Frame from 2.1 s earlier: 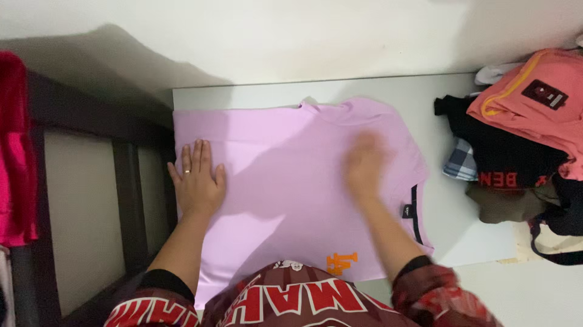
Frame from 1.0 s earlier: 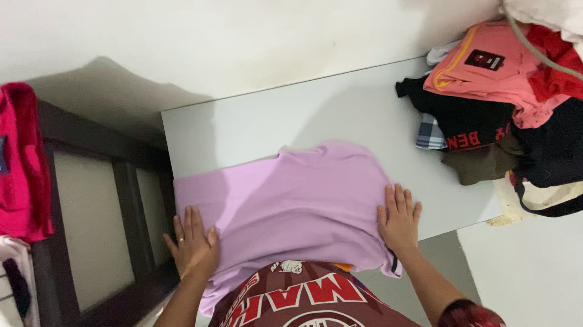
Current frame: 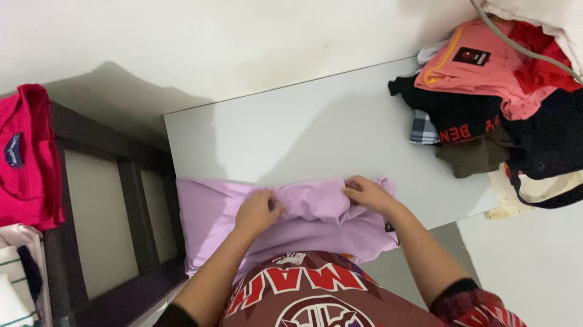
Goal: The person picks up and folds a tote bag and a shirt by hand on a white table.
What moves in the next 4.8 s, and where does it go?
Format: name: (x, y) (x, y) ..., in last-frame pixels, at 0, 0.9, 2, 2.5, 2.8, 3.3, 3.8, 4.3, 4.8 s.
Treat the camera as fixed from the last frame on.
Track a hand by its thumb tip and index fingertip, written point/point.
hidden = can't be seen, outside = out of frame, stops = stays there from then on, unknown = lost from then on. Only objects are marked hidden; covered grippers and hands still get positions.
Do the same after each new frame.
lilac T-shirt: (290, 236) (291, 224) (291, 216) (297, 214) stops
left hand: (286, 209)/(274, 205) (264, 172)/(264, 146) (290, 172)/(279, 146) (292, 173)/(280, 146) (304, 141)/(292, 121) (279, 136)/(268, 118) stops
right hand: (345, 191)/(349, 185) (344, 170)/(347, 151) (333, 143)/(338, 124) (304, 124)/(300, 106) (307, 123)/(303, 105) (289, 147)/(287, 129) (296, 152)/(296, 131) (323, 139)/(330, 118) (329, 129)/(333, 109)

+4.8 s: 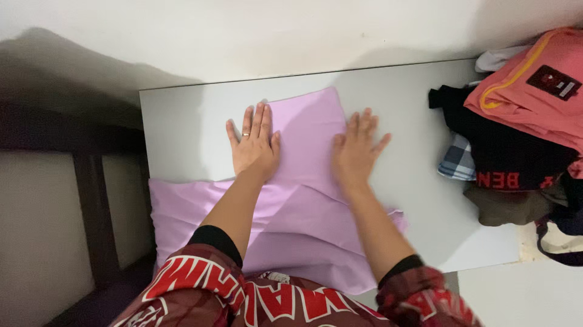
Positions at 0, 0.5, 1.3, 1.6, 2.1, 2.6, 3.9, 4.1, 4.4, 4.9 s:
lilac T-shirt: (280, 232) (280, 232) (280, 232) (280, 232) (287, 222) (284, 213) (276, 224) stops
left hand: (275, 135)/(266, 108) (275, 135)/(265, 107) (277, 137)/(268, 109) (274, 132)/(264, 105) (291, 184)/(300, 163) (282, 160)/(284, 129) (204, 203)/(191, 173) stops
right hand: (338, 138)/(350, 115) (359, 148)/(378, 125) (330, 129)/(345, 105) (303, 197)/(296, 177) (316, 207)/(317, 180) (388, 168)/(407, 147) (378, 186)/(395, 171) (296, 215)/(298, 191) (382, 189)/(403, 171) (354, 189)/(367, 165)

